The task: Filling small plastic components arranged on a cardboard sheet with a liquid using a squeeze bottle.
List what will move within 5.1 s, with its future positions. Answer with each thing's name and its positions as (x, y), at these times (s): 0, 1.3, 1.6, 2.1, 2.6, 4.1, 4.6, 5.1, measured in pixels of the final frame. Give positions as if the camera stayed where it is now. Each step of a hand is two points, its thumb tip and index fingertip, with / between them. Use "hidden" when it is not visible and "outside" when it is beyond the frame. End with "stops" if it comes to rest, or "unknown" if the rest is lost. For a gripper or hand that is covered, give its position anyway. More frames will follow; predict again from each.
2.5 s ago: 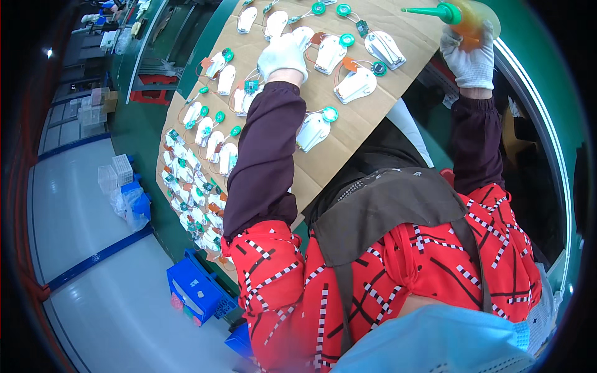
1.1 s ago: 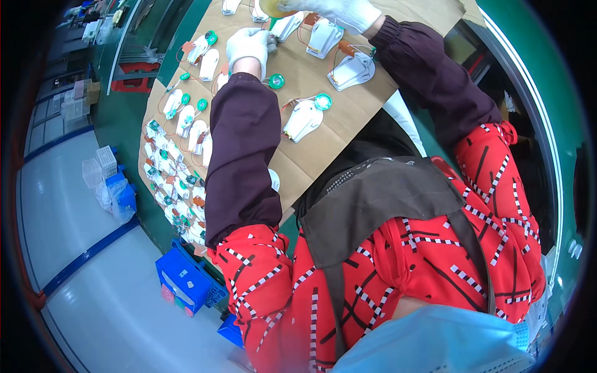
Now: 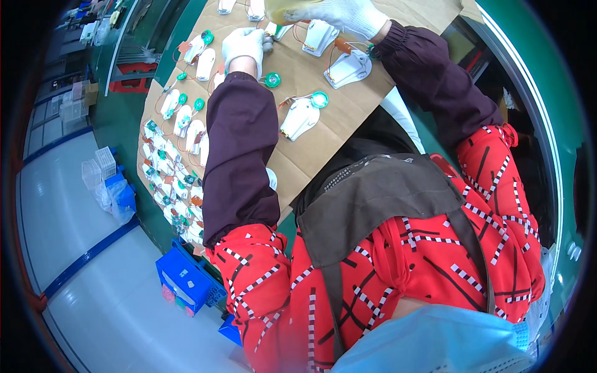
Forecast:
squeeze bottle with green nozzle: (283, 10) outside outside outside outside outside hidden hidden
left hand: (261, 30)/(260, 30) (249, 0)/outside (241, 11)/(244, 11) (239, 6)/(238, 7) (232, 10)/(234, 13) (222, 15)/(226, 15) outside/(203, 3) outside
right hand: (286, 17)/outside outside outside outside outside outside unknown

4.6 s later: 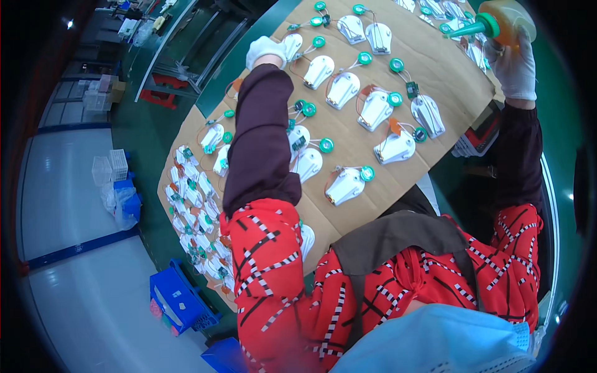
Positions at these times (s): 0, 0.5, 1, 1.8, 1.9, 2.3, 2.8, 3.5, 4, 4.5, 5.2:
squeeze bottle with green nozzle: (504, 22) outside (361, 4) (273, 26) (269, 28) (275, 31) (281, 32) (459, 20) (526, 124) (531, 141) (519, 118)
white plastic component with wires: (427, 116) (427, 116) (427, 116) (427, 116) (427, 116) (427, 116) (427, 116) (427, 116) (427, 116) (445, 95) (452, 101)
left hand: (285, 44)/(272, 46) (283, 42)/(277, 43) (275, 45)/(277, 48) (270, 50)/(271, 50) (270, 50)/(271, 50) (271, 50)/(272, 51) (270, 50)/(271, 52) (265, 56)/(265, 56) (424, 91)/(402, 86) (448, 106)/(440, 97) (453, 96)/(443, 86)
right hand: (519, 36)/(498, 21) outside outside (272, 35)/(265, 6) (268, 36)/(263, 9) (274, 36)/(267, 14) (280, 38)/(274, 16) outside (533, 133)/(519, 115) (536, 148)/(525, 131) (523, 124)/(510, 107)

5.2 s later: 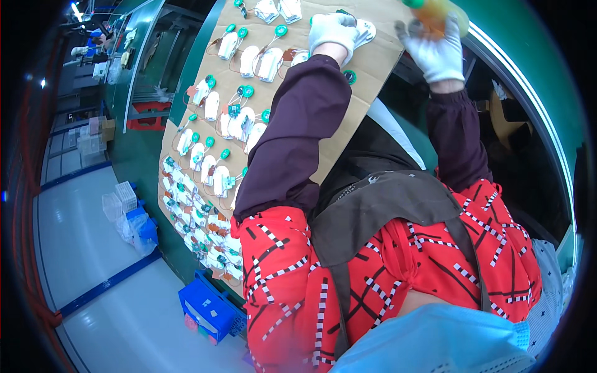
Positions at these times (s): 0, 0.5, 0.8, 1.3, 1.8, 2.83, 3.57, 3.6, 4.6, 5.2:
squeeze bottle with green nozzle: (440, 15) (380, 9) (423, 15) (393, 23) (388, 26) (409, 35) (449, 10) (448, 8) outside outside
white plastic component with wires: (290, 9) (290, 9) (290, 9) (290, 9) (290, 9) (290, 9) (292, 8) (295, 8) (302, 12) (303, 14)
left hand: (358, 27)/(348, 23) (339, 30)/(335, 35) (339, 29)/(332, 30) (340, 31)/(336, 34) (339, 35)/(336, 35) (340, 29)/(333, 35) outside outside/(279, 0) (273, 13)/(271, 10) (272, 15)/(268, 14)
right hand: (447, 18)/(425, 9) (394, 3)/(375, 1) (433, 5)/outside (385, 26)/outside (380, 30)/outside (410, 36)/(417, 8) (465, 14)/(443, 5) (463, 12)/(442, 3) outside outside

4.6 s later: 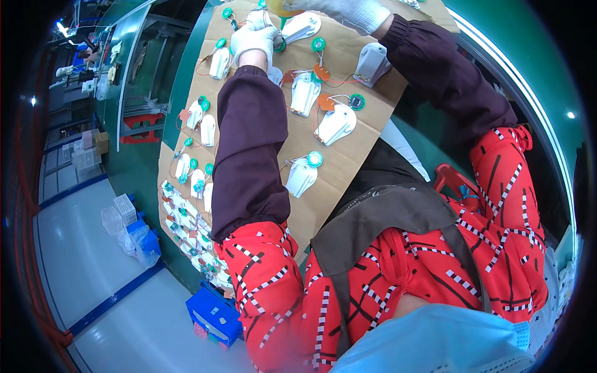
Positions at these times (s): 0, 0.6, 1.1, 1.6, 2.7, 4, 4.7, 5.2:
squeeze bottle with green nozzle: (285, 7) (279, 17) (288, 20) (308, 15) outside (227, 9) (239, 8) (268, 3)
left hand: (270, 32)/(268, 28) (269, 32)/(264, 32) (272, 32)/(268, 29) (279, 30)/(262, 30) (258, 15)/(247, 20) (234, 25)/(237, 25) (235, 26)/(237, 25) (233, 31)/(238, 30)
right hand: (283, 8)/outside (278, 19)/outside (286, 19)/outside (305, 4)/outside outside (224, 6)/outside (229, 4)/outside outside

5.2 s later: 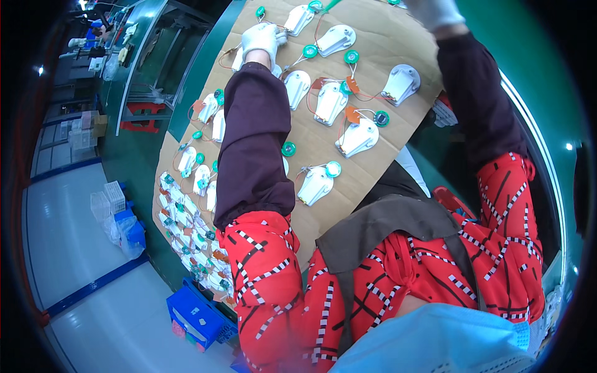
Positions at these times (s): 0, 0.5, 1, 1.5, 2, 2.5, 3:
squeeze bottle with green nozzle: (334, 3) (522, 91) (344, 184) (283, 281) (246, 304) (242, 310) (290, 293)
white wiping cloth: hidden hidden (271, 313) (263, 312) (252, 325) (244, 335) (276, 311)
left hand: (274, 24)/(279, 24) (262, 69)/(254, 55) (252, 310)/(245, 309) (282, 315)/(264, 313) (247, 335)/(242, 324) (246, 345)/(237, 335) (265, 311)/(257, 307)
right hand: outside (541, 96)/(521, 70) (365, 188)/(335, 171) (289, 285)/(276, 274) (255, 311)/(244, 300) (246, 318)/(241, 302) (288, 312)/(273, 286)

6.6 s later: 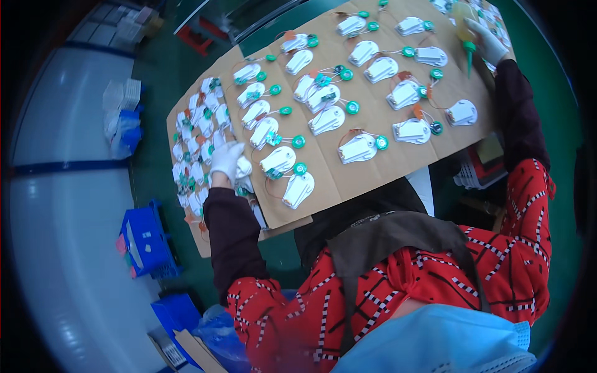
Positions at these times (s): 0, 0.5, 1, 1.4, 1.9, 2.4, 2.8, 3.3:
squeeze bottle with green nozzle: (465, 22) (457, 19) (454, 11) (451, 23) (454, 26) (319, 18) (200, 88) (217, 111)
cardboard sheet with rows of components: (353, 98) (339, 100) (335, 107) (337, 111) (345, 106) (260, 155) (185, 220) (178, 197)
white wiping cloth: (243, 172) (231, 170) (232, 171) (237, 167) (241, 160) (214, 235) (206, 295) (193, 263)
white plastic component with wires: (462, 113) (462, 115) (454, 121) (448, 125) (451, 115) (351, 102) (206, 157) (194, 137)
white plastic component with wires: (431, 57) (431, 54) (424, 57) (424, 61) (423, 54) (307, 66) (181, 155) (174, 139)
white plastic component with wires: (411, 26) (409, 23) (401, 24) (403, 29) (398, 26) (274, 68) (173, 167) (166, 151)
left hand: (244, 142)/(244, 139) (238, 138)/(243, 136) (237, 147)/(243, 142) (241, 146)/(248, 138) (245, 139)/(253, 128) (210, 217)/(213, 203) (195, 280)/(195, 272) (181, 251)/(183, 247)
right hand: (473, 27)/(467, 22) (465, 16)/(459, 14) (459, 11)/(453, 11) (445, 15)/(444, 18) (447, 9)/(443, 10) (304, 9)/(306, 11) (183, 73)/(188, 74) (209, 111)/(220, 107)

